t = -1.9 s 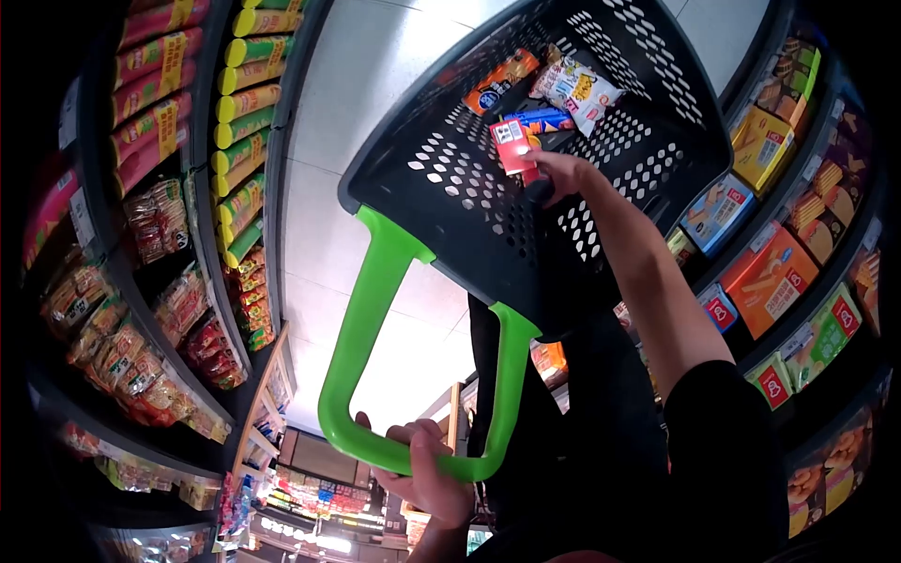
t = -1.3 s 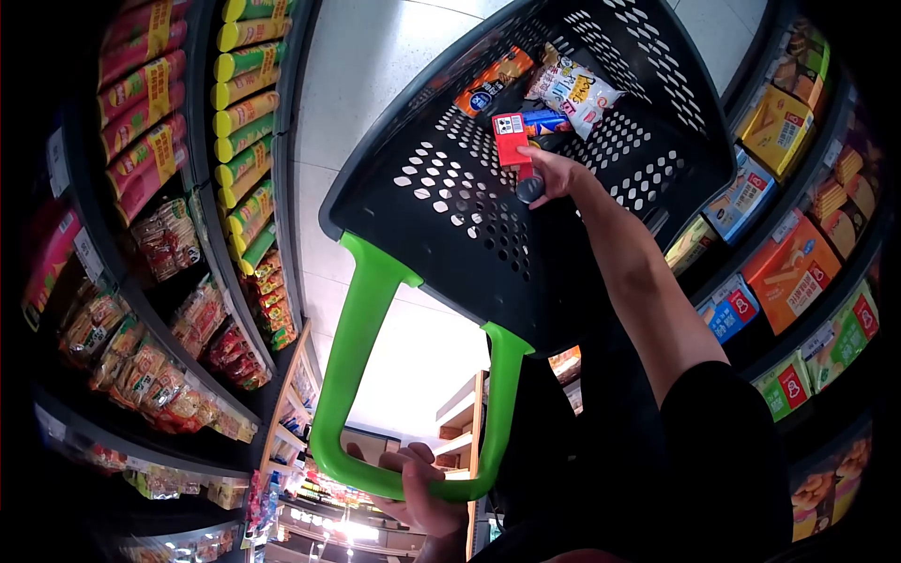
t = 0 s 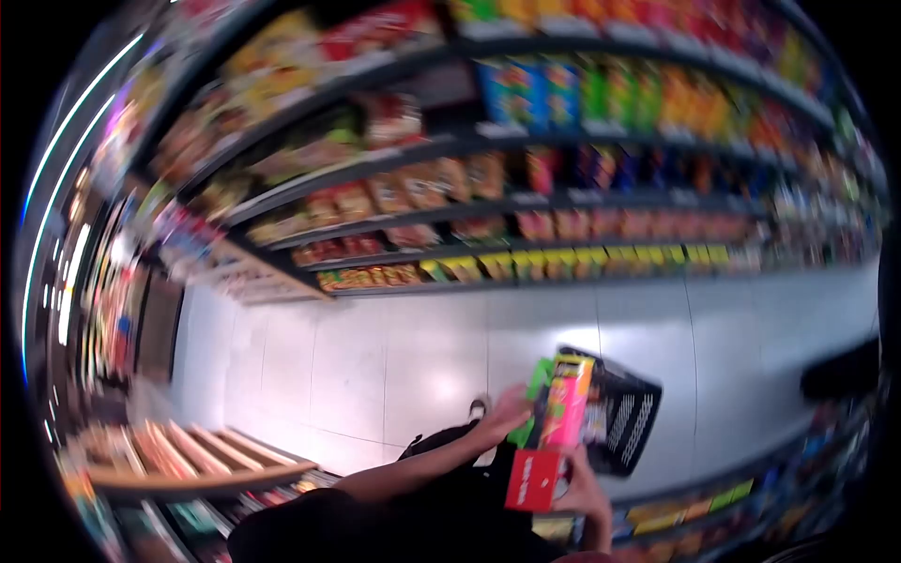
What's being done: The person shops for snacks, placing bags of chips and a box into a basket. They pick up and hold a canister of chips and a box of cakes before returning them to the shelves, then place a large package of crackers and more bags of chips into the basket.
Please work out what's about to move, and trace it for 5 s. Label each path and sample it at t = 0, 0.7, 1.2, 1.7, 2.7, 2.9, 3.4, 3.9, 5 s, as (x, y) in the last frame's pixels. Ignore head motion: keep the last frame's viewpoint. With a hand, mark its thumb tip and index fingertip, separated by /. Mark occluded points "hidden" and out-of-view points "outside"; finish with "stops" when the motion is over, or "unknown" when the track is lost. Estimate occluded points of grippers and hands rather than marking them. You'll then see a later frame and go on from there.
red choco pie box: (536, 480) (315, 361) (224, 270) (211, 198) (122, 99) (122, 100) (141, 85) (140, 80) (130, 84)
pink chips canister with yellow lid: (566, 403) (240, 399) (219, 391) (196, 305) (194, 266) stops
left hand: (527, 414)/(525, 391) (241, 398)/(244, 389) (217, 386)/(220, 384) (186, 303)/(200, 299) (189, 268)/(201, 257) (189, 268)/(200, 257) (189, 271)/(197, 264) stops
right hand: (539, 503)/(552, 451) (283, 416)/(280, 366) (181, 319)/(189, 289) (168, 234)/(188, 200) (103, 156)/(96, 144) (105, 151)/(94, 146) (112, 137)/(115, 121) (107, 134)/(111, 112) (110, 143)/(108, 120)

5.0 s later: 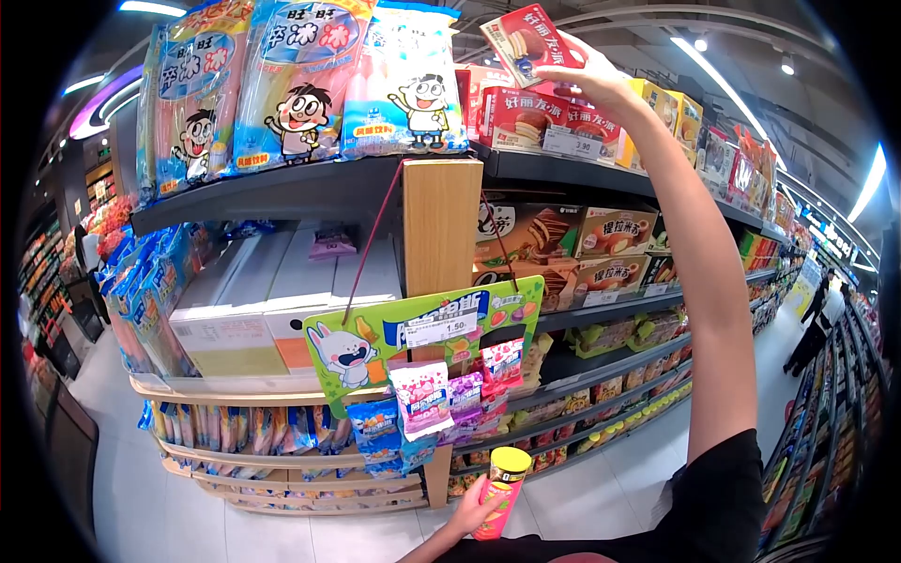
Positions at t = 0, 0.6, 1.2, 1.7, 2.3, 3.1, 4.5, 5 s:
red choco pie box: (531, 45) (528, 65) (497, 50) hidden hidden hidden hidden hidden
pink chips canister with yellow lid: (498, 494) (495, 497) (564, 503) (677, 504) (710, 459) (745, 377) (786, 339) (780, 322)
left hand: (504, 494)/(501, 478) (501, 495)/(497, 481) (561, 525)/(564, 503) (677, 506)/(676, 511) (715, 440)/(715, 457) (750, 371)/(748, 380) (789, 337)/(788, 342) (784, 322)/(780, 323)
right hand: (540, 71)/(551, 37) (567, 57)/(568, 40) (593, 451)/(589, 446) (702, 491)/(705, 482) (723, 438)/(720, 433) (755, 367)/(750, 370) (791, 335)/(791, 334) (778, 314)/(777, 312)

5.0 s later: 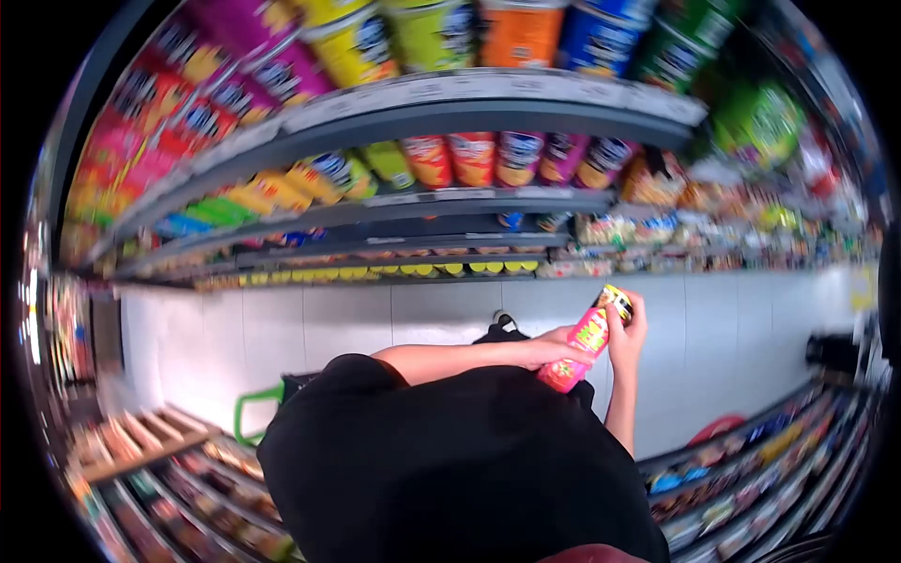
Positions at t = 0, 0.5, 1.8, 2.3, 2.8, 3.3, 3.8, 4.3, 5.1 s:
black shopping basket with green handle: (286, 394) (286, 394) (286, 394) (286, 394) (286, 394) (286, 394) (286, 394) (267, 433) (203, 431)
pink chips canister with yellow lid: (584, 341) (543, 333) (335, 464) (300, 440) (244, 358) (244, 265) (257, 242) (246, 235) hidden
left hand: (591, 359)/(598, 342) (560, 343)/(556, 328) (353, 485)/(332, 482) (315, 460)/(297, 452) (244, 370)/(234, 365) (216, 379)/(213, 379) (233, 411)/(232, 416) (249, 439)/(259, 462) (190, 392)/(188, 402)
right hand: (611, 307)/(617, 295) (525, 291)/(524, 281) (344, 502)/(327, 487) (300, 474)/(288, 459) (236, 383)/(229, 366) (238, 274)/(228, 257) (241, 246)/(254, 228) (264, 283)/(267, 273) (174, 359)/(177, 359)

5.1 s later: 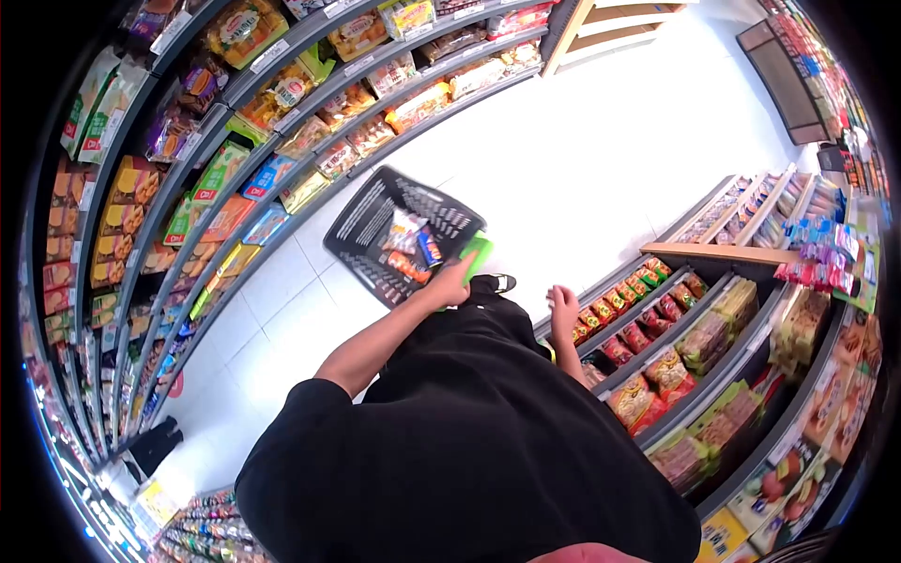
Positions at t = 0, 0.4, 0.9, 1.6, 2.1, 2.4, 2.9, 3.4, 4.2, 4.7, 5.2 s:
black shopping basket with green handle: (404, 239) (521, 206) (605, 225) (665, 146) (681, 134) (703, 123) (717, 116) (724, 97) (732, 70) (715, 55) (705, 57)
left hand: (465, 286)/(473, 250) (503, 284)/(525, 275) (581, 262)/(593, 260) (670, 160)/(662, 152) (688, 136)/(681, 130) (700, 120)/(693, 112) (720, 113)/(713, 104) (739, 105)/(728, 100) (767, 96)/(758, 96) (759, 81)/(752, 76) (751, 72)/(740, 70)
right hand: (554, 290)/(551, 288) (535, 277)/(532, 282) (595, 262)/(591, 270) (679, 171)/(686, 184) (687, 143)/(695, 153) (708, 125)/(712, 131) (722, 116)/(727, 125) (733, 109)/(738, 118) (762, 93)/(763, 94) (769, 89)/(766, 84) (777, 118)/(776, 122)

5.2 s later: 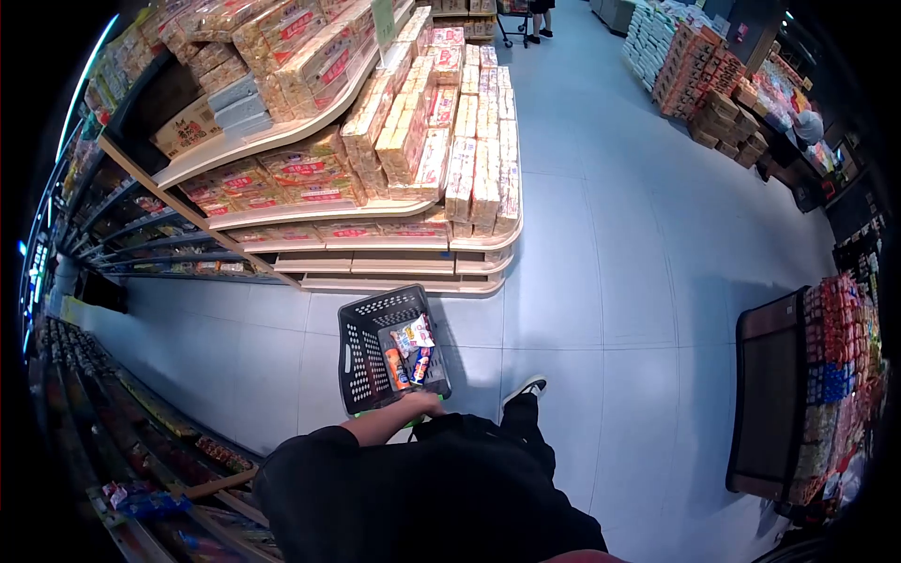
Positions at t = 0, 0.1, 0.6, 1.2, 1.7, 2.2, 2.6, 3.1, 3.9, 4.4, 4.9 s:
large clear cracker package with red label: (460, 183) (460, 183) (460, 183) (460, 183) (485, 178) (480, 183) (479, 184) (478, 189) (480, 193) (527, 173) (527, 179)
large clear cracker package with red label: hidden hidden (457, 175) (457, 175) (457, 175) (456, 175) (456, 174) (453, 178) (454, 182) (490, 163) (493, 172)
left hand: (448, 414)/(438, 399) (468, 403)/(455, 397) (516, 277)/(482, 267) (501, 203)/(465, 214) (499, 197)/(471, 205) (500, 194)/(449, 196) (498, 194)/(456, 200) (497, 193)/(463, 213) (496, 196)/(471, 217) (514, 175)/(504, 189) (518, 185)/(510, 203)
right hand: (564, 502)/(557, 503) (581, 483)/(574, 484) (645, 294)/(640, 297) (589, 221)/(588, 225) (504, 148)/(499, 139) (506, 165)/(493, 155) (508, 160)/(486, 151) (497, 160)/(471, 150) (496, 169)/(465, 148) (527, 149)/(499, 130) (522, 149)/(505, 150)

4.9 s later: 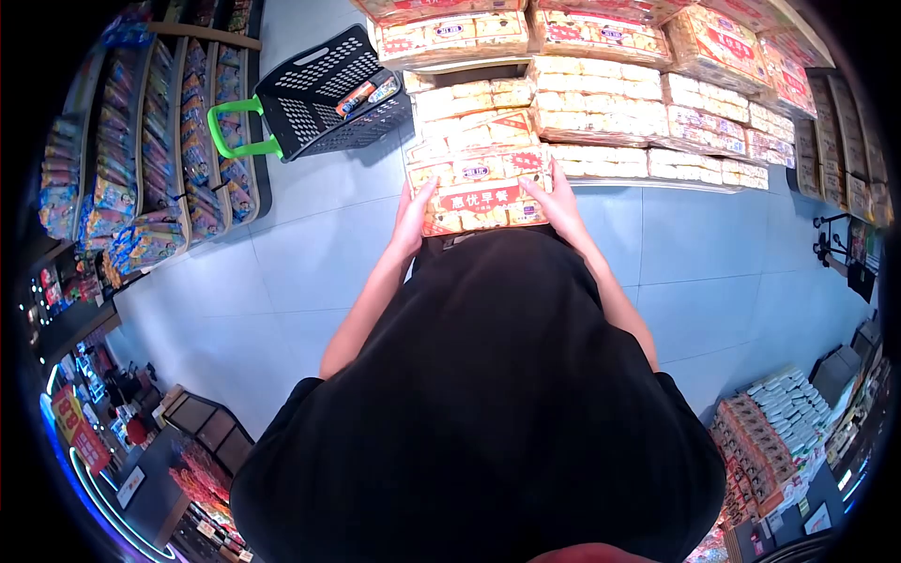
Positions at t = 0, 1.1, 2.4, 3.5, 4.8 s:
large clear cracker package with red label: (481, 193) (475, 159) (513, 263) (449, 162) (441, 174)
large clear cracker package with red label: (476, 137) (467, 108) (517, 186) (450, 106) (455, 90)
left hand: (433, 180)/(430, 171) (411, 150)/(426, 149) (434, 285)/(364, 161) (420, 201)/(362, 128) (400, 182)/(385, 166)
right hand: (522, 180)/(539, 152) (541, 156)/(539, 146) (580, 301)/(576, 230) (499, 183)/(536, 101) (487, 178)/(507, 120)

